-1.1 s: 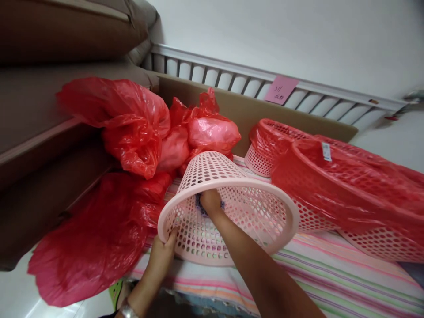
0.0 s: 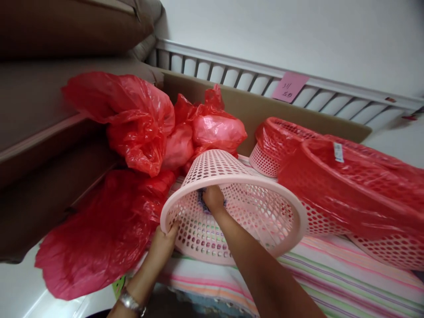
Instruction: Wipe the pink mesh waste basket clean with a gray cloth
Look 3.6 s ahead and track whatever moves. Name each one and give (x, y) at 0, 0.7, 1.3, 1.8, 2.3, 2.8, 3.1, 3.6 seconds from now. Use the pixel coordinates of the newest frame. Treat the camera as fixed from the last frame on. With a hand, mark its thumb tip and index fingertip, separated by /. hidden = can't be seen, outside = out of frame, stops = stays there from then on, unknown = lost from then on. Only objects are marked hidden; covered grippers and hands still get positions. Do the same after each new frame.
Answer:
gray cloth: (205, 201) (203, 213) (201, 206) (196, 224) (202, 198) (189, 250) (201, 222) (202, 205)
left hand: (179, 218)/(180, 214) (188, 228)/(188, 216) (176, 222)/(179, 222) (179, 225)/(181, 216) (174, 216)/(175, 208) (174, 221)/(176, 216) (184, 231)/(185, 219) (185, 228)/(183, 215)
right hand: (206, 190)/(204, 182) (206, 204)/(203, 195) (204, 202)/(201, 194) (201, 223)/(196, 210) (204, 188)/(202, 180) (197, 248)/(190, 233) (206, 221)/(202, 208) (204, 189)/(203, 183)

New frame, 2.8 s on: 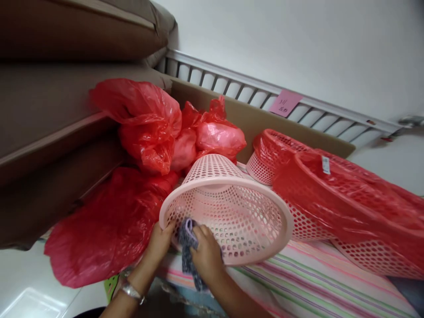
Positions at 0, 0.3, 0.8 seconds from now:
gray cloth: (189, 247) (201, 222) (202, 206)
left hand: (178, 218)/(179, 215) (187, 228)/(187, 218) (187, 226)/(185, 214)
right hand: (197, 246)/(191, 231) (206, 221)/(203, 209) (204, 191)/(203, 186)

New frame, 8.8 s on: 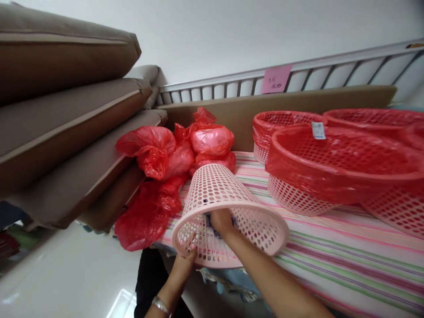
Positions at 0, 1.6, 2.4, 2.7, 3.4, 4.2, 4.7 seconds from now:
pink mesh waste basket: (227, 217) (251, 239) (241, 230) (223, 218) (228, 217) (223, 212) (233, 215)
gray cloth: (213, 224) (263, 310) (260, 250) (309, 268) (309, 268) (254, 206) (338, 266)
left hand: (198, 244)/(193, 232) (229, 273)/(222, 254) (221, 259)/(211, 247) (210, 244)/(207, 243) (213, 268)/(209, 245) (222, 203)/(224, 192) (252, 255)/(263, 237)
right hand: (212, 210)/(206, 206) (238, 265)/(226, 251) (230, 218)/(229, 202) (275, 296)/(262, 286) (267, 242)/(260, 233) (264, 237)/(254, 227) (271, 240)/(260, 229)

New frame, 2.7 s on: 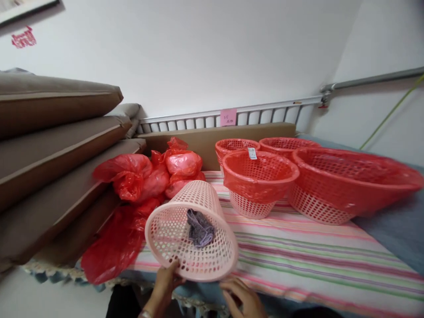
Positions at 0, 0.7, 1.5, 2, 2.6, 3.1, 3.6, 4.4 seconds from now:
pink mesh waste basket: (192, 231) (194, 229) (191, 226) (198, 227) (191, 225) (197, 224) (192, 230) (193, 227)
gray cloth: (200, 229) (200, 229) (208, 213) (241, 239) (204, 207) (218, 213) (211, 212) (239, 227)
left hand: (179, 258)/(178, 259) (177, 274)/(173, 252) (193, 219)/(195, 209) (214, 261)/(223, 242) (195, 212)/(193, 208) (206, 224)/(205, 221) (196, 217)/(195, 215) (211, 245)/(214, 236)
right hand: (224, 286)/(217, 282) (223, 244)/(221, 239) (224, 242)/(218, 236) (227, 243)/(221, 236) (226, 234)/(221, 229) (228, 236)/(223, 231) (225, 246)/(217, 236) (225, 239)/(218, 231)

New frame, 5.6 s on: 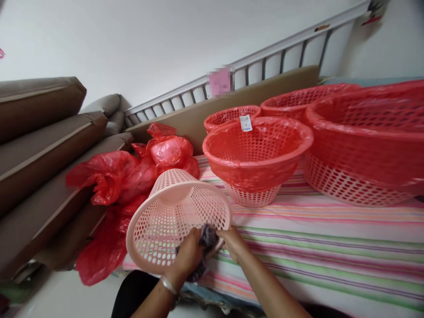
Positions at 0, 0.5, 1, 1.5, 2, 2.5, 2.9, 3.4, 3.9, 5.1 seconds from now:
pink mesh waste basket: (178, 221) (182, 221) (178, 217) (182, 218) (183, 216) (182, 212) (184, 214) (179, 219) (173, 224) (174, 218)
gray cloth: (205, 245) (201, 222) (189, 199) (215, 255) (195, 203) (193, 205) (209, 242) (195, 211) (184, 210) (186, 203)
left hand: (200, 243)/(204, 233) (196, 219)/(199, 215) (191, 197)/(188, 194) (205, 258)/(215, 249) (196, 199)/(194, 197) (197, 200)/(194, 198) (204, 244)/(209, 240) (193, 208)/(193, 206) (188, 207)/(186, 206) (190, 201)/(187, 198)
right hand: (213, 232)/(211, 224) (219, 223)/(217, 219) (216, 225)/(214, 219) (216, 221)/(215, 217) (218, 221)/(216, 219) (215, 220)/(215, 218) (216, 219)/(216, 215) (215, 224)/(214, 220) (208, 225)/(208, 219) (213, 223)/(211, 218)

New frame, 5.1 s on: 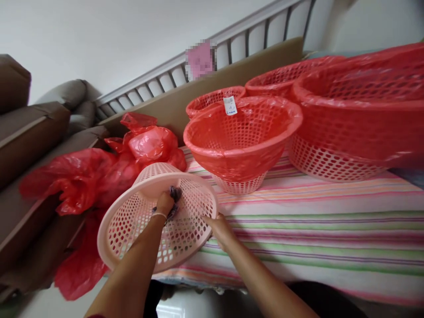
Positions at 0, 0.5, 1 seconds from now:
gray cloth: (174, 198) (198, 241) (176, 193)
left hand: (177, 195)/(174, 192) (189, 244)/(195, 236) (180, 190)/(176, 187)

